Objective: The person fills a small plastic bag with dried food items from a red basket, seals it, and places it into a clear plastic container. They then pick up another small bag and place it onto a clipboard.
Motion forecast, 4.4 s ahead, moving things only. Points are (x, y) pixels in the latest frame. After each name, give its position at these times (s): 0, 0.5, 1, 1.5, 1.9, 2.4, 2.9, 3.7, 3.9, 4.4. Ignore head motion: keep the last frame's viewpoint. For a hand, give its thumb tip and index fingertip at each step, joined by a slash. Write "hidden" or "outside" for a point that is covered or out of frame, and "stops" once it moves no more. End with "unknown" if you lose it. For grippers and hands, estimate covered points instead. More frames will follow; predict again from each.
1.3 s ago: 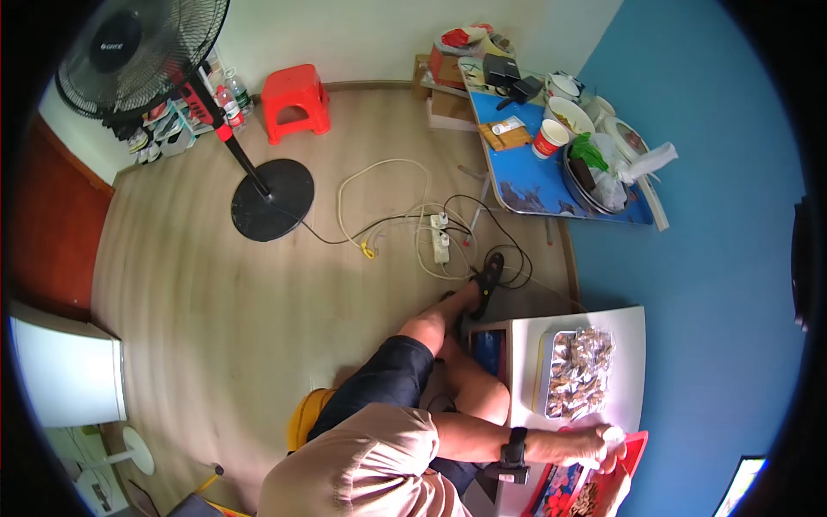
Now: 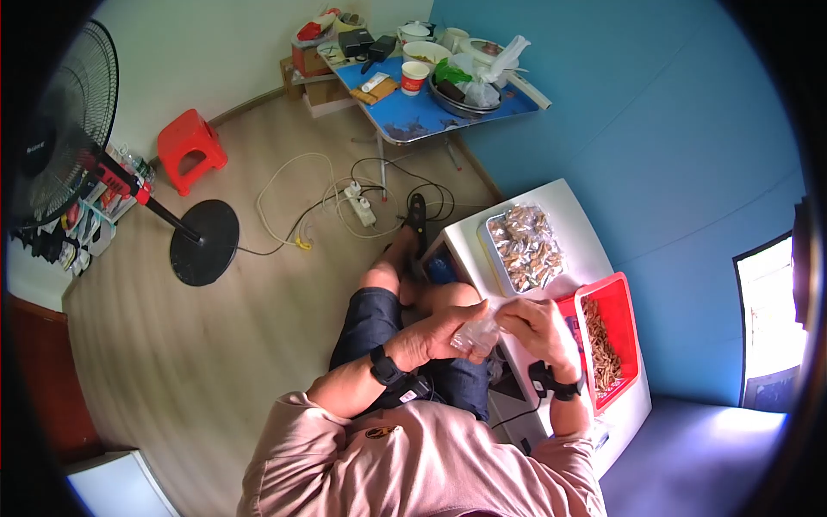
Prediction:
small clear plastic bags: (477, 332) (446, 337) (427, 378) (436, 379) (445, 377) (459, 382) (463, 399) (479, 370) (492, 374) (553, 427)
left hand: (484, 304)/(500, 330) (450, 354)/(466, 350) (431, 396)/(450, 388) (441, 407)/(449, 399) (451, 404)/(474, 388) (456, 391)/(471, 384) (465, 396)/(461, 394) (469, 376)/(469, 379) (485, 378)/(485, 380) (512, 404)/(509, 406)
right hand: (508, 321)/(506, 315) (452, 332)/(455, 304) (442, 385)/(431, 352) (447, 392)/(438, 351) (446, 386)/(440, 360) (471, 381)/(470, 376) (476, 391)/(473, 389) (484, 379)/(466, 375) (498, 387)/(489, 383) (555, 435)/(552, 438)

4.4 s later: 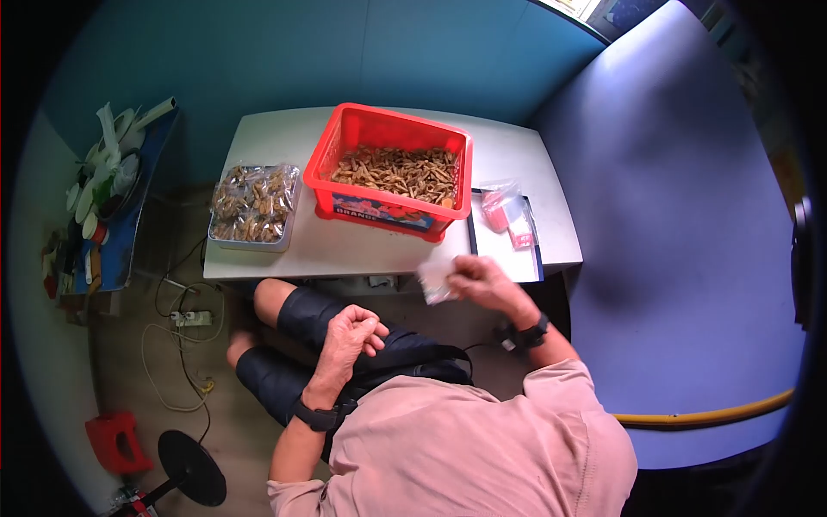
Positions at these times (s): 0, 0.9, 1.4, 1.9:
small clear plastic bags: (438, 278) (500, 260) (493, 259) (492, 263)
left hand: (373, 317)/(376, 320) (349, 331)/(350, 333) stops
right hand: (449, 280)/(453, 284) (503, 259)/(505, 257) (499, 260)/(505, 264) (490, 267)/(497, 271)

